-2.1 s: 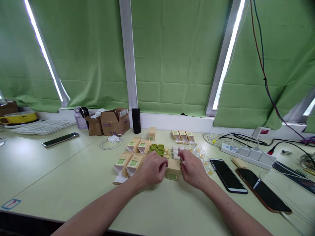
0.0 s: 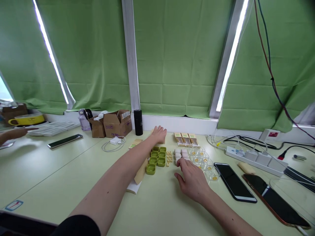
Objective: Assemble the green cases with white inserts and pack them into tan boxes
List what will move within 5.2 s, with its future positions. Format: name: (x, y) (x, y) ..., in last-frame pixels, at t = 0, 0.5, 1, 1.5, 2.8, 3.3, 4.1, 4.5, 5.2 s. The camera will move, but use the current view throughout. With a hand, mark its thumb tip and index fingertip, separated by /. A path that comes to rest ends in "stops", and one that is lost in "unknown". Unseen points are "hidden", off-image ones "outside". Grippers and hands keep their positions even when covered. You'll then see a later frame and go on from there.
green plastic case: (151, 169) (151, 169) (151, 169) (151, 169) (151, 170) (157, 173) (175, 161) (178, 158) (176, 159)
left hand: (163, 140)/(165, 134) (169, 145)/(167, 140) (170, 141)/(167, 137) (170, 139)/(167, 136) (147, 171)/(146, 173) (151, 173)/(149, 178) (170, 165)/(174, 158) (173, 161)/(176, 154) (172, 159)/(175, 159)
right hand: (180, 174)/(179, 170) (179, 176)/(177, 171) (178, 178)/(176, 171) (178, 178)/(176, 172) (175, 184)/(174, 181) (175, 182)/(172, 171) (178, 168)/(181, 154) (181, 159)/(183, 154) (175, 165)/(177, 155)

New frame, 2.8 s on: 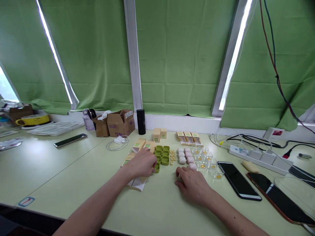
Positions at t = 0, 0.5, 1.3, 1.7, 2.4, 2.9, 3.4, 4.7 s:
green plastic case: (157, 168) (163, 171) (181, 159) (184, 155) (181, 156) (181, 158) (172, 148) (174, 150)
left hand: (152, 169)/(151, 171) (156, 171)/(155, 175) (175, 163)/(180, 156) (178, 159)/(181, 152) (177, 157)/(179, 157) (176, 163)/(184, 152) (174, 154)/(173, 142) (174, 155)/(171, 144)
right hand: (180, 181)/(179, 179) (179, 179)/(176, 169) (183, 165)/(186, 152) (186, 157)/(188, 152) (181, 162)/(182, 153) (182, 162)/(182, 158) (181, 167)/(177, 166) (184, 167)/(180, 169)

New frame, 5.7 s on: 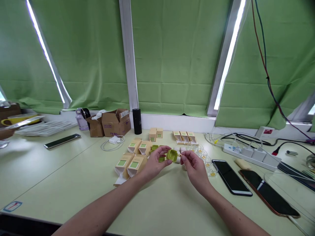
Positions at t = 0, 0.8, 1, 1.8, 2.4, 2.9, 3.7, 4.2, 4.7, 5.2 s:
green plastic case: (172, 155) (174, 159) stops
left hand: (174, 161)/(171, 150) (177, 167)/(174, 154) (177, 168)/(173, 154) (177, 170)/(174, 156) (177, 169)/(174, 156) (175, 166)/(173, 154) (172, 160)/(172, 162) stops
right hand: (182, 155)/(181, 157) (182, 161)/(177, 159) (182, 161)/(177, 160) (180, 162)/(178, 164) (179, 163)/(176, 163) (179, 166)/(175, 152) (179, 165)/(176, 154) stops

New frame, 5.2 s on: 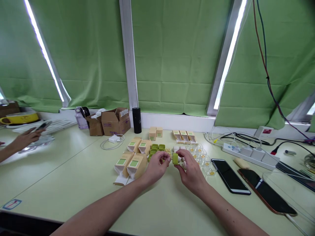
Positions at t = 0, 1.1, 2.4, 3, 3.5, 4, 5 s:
left hand: (171, 158)/(170, 161) (170, 160)/(169, 151) (172, 162)/(174, 151) (172, 162)/(174, 151) (173, 161)/(173, 151) (171, 154)/(168, 153) (173, 163)/(173, 150)
right hand: (178, 163)/(176, 154) (180, 163)/(176, 150) (178, 162)/(173, 158) (179, 162)/(172, 159) (178, 162)/(173, 155) (180, 163)/(174, 152) (178, 159)/(175, 152)

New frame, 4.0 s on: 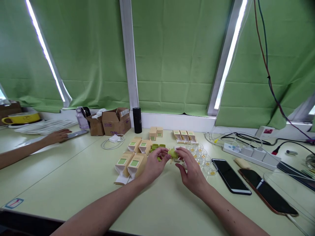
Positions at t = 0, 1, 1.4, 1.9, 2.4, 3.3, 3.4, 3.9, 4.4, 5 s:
green plastic case: (173, 153) (175, 157) (172, 154) (166, 149) (166, 149) (166, 149) (166, 149) (166, 150) (169, 153) (171, 155)
white insert: (185, 165) (185, 165) (185, 165) (187, 164) (186, 163) (185, 151) (186, 151) (183, 154) (181, 157) (179, 156)
left hand: (171, 154)/(169, 153) (174, 163)/(173, 150) (173, 159)/(172, 148) (164, 150)/(167, 145) (163, 150)/(167, 146) (163, 149)/(166, 147) (163, 149)/(167, 148) (164, 150)/(168, 147) (167, 151)/(170, 149) (171, 153)/(172, 153)
right hand: (180, 163)/(175, 152) (179, 159)/(176, 152) (184, 154)/(181, 152) (190, 165)/(186, 160) (194, 166)/(188, 161) (186, 154)/(184, 151) (189, 151)/(186, 150) (187, 158)/(185, 149) (182, 160)/(181, 151) (178, 157)/(179, 152)

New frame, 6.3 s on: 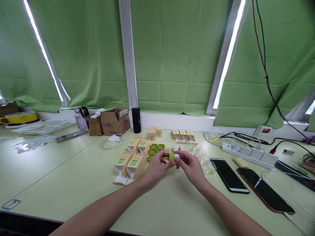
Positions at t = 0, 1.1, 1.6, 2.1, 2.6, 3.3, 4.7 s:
white insert: (177, 158) (173, 157) (174, 159) (174, 160) (175, 159) (173, 160) (178, 151)
left hand: (177, 162)/(170, 157) (171, 161)/(173, 147) (174, 158)/(175, 149) (176, 158)/(176, 153) (175, 161)/(175, 150) (177, 161)/(176, 152) (168, 157)/(169, 147)
right hand: (175, 157)/(173, 154) (173, 161)/(175, 159) (176, 164)/(173, 154) (177, 163)/(171, 156) (178, 163)/(172, 155) (178, 164)/(171, 156) (179, 155)/(181, 151)

